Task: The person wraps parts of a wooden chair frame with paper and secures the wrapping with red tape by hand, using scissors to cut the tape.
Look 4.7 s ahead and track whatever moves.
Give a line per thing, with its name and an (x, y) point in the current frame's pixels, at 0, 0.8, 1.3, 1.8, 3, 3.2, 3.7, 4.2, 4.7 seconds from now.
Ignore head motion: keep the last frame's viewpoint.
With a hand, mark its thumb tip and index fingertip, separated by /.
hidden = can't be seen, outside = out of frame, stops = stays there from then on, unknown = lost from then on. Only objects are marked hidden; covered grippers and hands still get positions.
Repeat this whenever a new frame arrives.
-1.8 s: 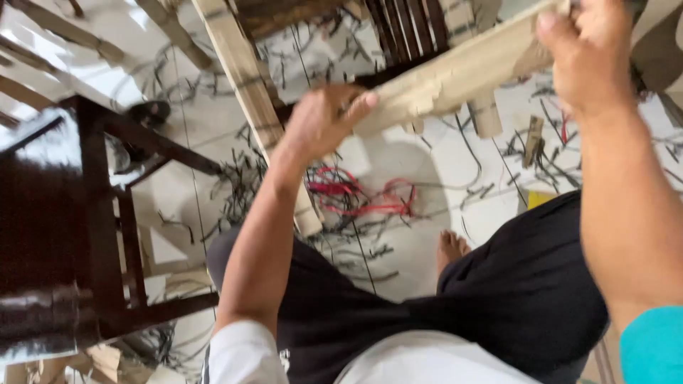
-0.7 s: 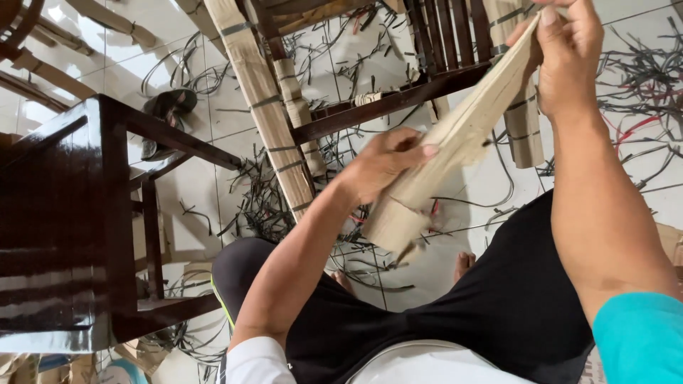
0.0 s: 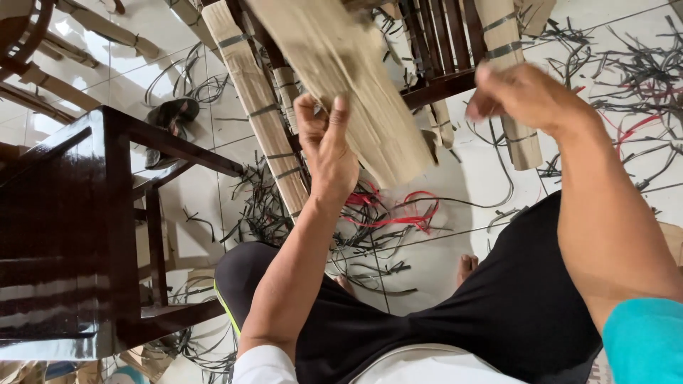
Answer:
long brown cardboard strip: (339, 75) (285, 56) (366, 109) (383, 107) (401, 101) (397, 101) (395, 107) stops
left hand: (339, 102)/(326, 105) (329, 91)/(315, 96) (395, 121)/(407, 118) (374, 123)/(360, 105) (375, 136)/(353, 91) (369, 130)/(350, 103) (370, 136)/(377, 59) (401, 127)/(399, 88) (402, 128)/(386, 88)
right hand: (483, 67)/(472, 118) (442, 100)/(435, 126) (468, 70)/(486, 48) (484, 72)/(484, 48) (497, 78)/(474, 58) (456, 91)/(461, 58) (413, 106)/(415, 76) (411, 95)/(416, 89) (404, 94)/(413, 94)

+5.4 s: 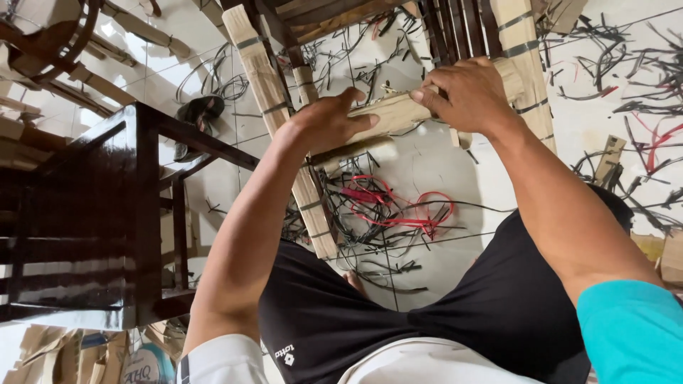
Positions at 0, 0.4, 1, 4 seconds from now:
left hand: (380, 122)/(363, 97) (383, 127)/(353, 93) (340, 124)/(325, 123) unknown
right hand: (416, 92)/(428, 95) (378, 156)/(387, 129) (369, 126)/(372, 119) (420, 139)/(414, 145)

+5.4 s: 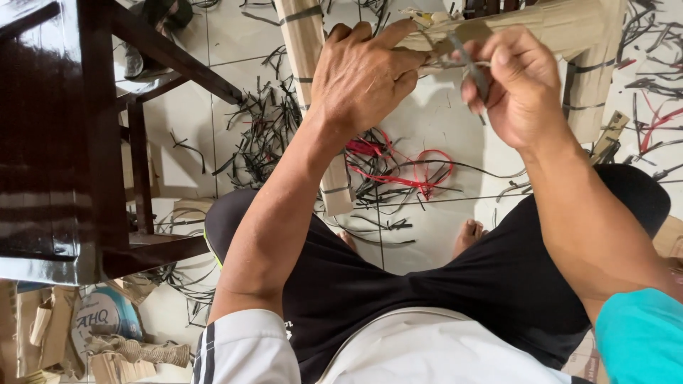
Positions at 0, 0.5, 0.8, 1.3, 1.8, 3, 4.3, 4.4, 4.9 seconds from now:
long brown cardboard strip: (464, 41) (465, 40) (464, 41) (463, 40) (460, 40) (467, 41) (450, 48) stops
thin black tying strap: (472, 69) (449, 66) (453, 66) (452, 59) (483, 47) (479, 67) (578, 52) (600, 29) (598, 42)
left hand: (404, 63)/(409, 74) (407, 66)/(424, 63) (409, 65)/(422, 64) (408, 66)/(423, 63) (405, 65)/(423, 65) (417, 62)/(413, 67) (534, 50)/outside (535, 52)/(542, 1) (568, 46)/(548, 19)
right hand: (491, 53)/(486, 58) (461, 69)/(456, 65) (467, 62)/(469, 67) (469, 59)/(457, 71) (482, 53)/(481, 55) (469, 69)/(443, 49) (573, 48)/(591, 15) (566, 54)/(600, 17) (568, 62)/(603, 32)

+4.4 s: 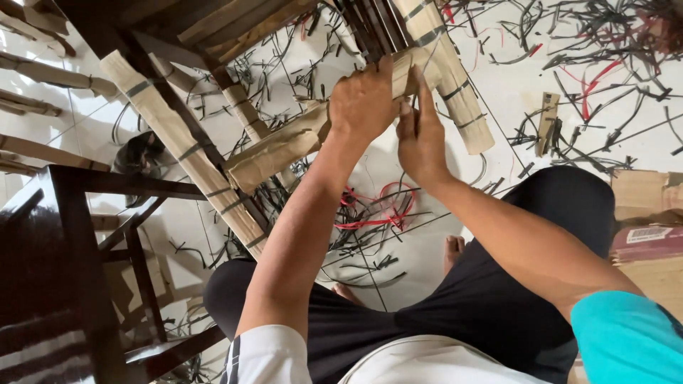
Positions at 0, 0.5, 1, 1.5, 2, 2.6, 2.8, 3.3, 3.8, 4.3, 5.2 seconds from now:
thin black tying strap: (423, 77) (436, 80) (428, 105) (430, 106) (433, 99) (415, 109) (417, 109) (442, 89) (408, 107) (415, 85) (427, 76)
left hand: (402, 99)/(384, 63) (424, 86)/(400, 71) (390, 89)/(401, 71) (403, 86)/(403, 74) (430, 89)/(408, 67) (403, 100)/(408, 71) (405, 91)/(403, 74) (400, 79)/(399, 66) (412, 80)/(373, 51) (409, 81)/(378, 63) (402, 78)/(413, 23)
right hand: (407, 103)/(420, 68) (420, 103)/(438, 71) (423, 117)/(415, 111) (413, 105)/(421, 129) (414, 104)/(417, 120) (431, 66)/(402, 71) (442, 66)/(400, 75) (450, 77)/(419, 83) (394, 130)/(386, 148) (405, 97)/(407, 107) (436, 81)/(421, 92)

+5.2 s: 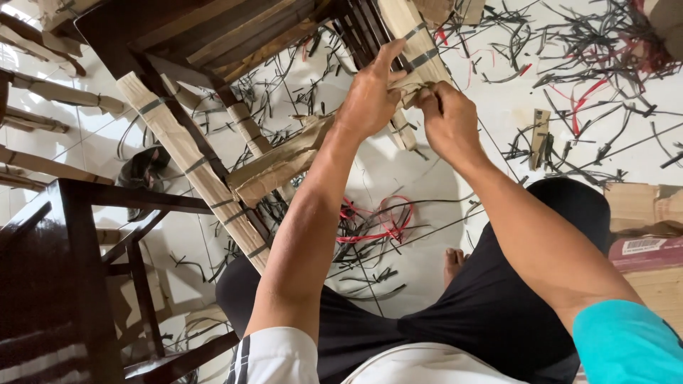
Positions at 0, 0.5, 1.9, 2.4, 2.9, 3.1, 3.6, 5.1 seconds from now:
thin black tying strap: (418, 91) (411, 100) (409, 98) (411, 95) (409, 86) (408, 84) (408, 81) (393, 78)
left hand: (395, 93)/(404, 42) (403, 93)/(399, 82) (403, 92)/(382, 53) (397, 77)/(397, 46) (392, 77)/(394, 41) (400, 79)/(382, 25) (407, 82)/(415, 88) (409, 70)/(409, 85)
right hand: (426, 95)/(413, 105) (419, 112)/(410, 113) (403, 110)/(410, 117) (412, 101)/(407, 113) (413, 91)/(415, 96) (406, 81)/(416, 90) (415, 81)/(417, 73) (416, 75)/(417, 78)

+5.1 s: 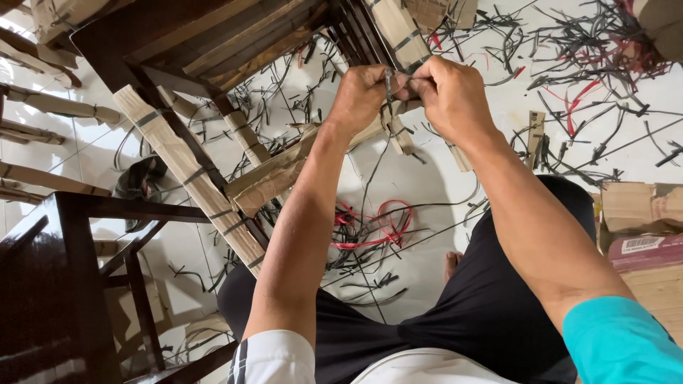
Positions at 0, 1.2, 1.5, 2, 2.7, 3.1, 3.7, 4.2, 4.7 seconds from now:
thin black tying strap: (391, 85) (394, 86) (394, 91) (394, 92) (399, 84) (394, 93) (398, 103) (376, 97) (393, 96)
left hand: (407, 77)/(407, 92) (374, 88)/(399, 72) (364, 95)/(389, 79) (367, 98)/(389, 76) (374, 87)/(385, 82) (368, 94)/(373, 71) (383, 88)/(387, 47) (363, 87)/(369, 89) (387, 91)/(374, 98)
right hand: (414, 82)/(414, 84) (414, 74)/(409, 84) (405, 91)/(396, 89) (406, 93)/(397, 90) (413, 78)/(415, 82) (438, 120)/(420, 120) (412, 112)/(414, 114) (410, 107)/(414, 117) (416, 110)/(415, 115)

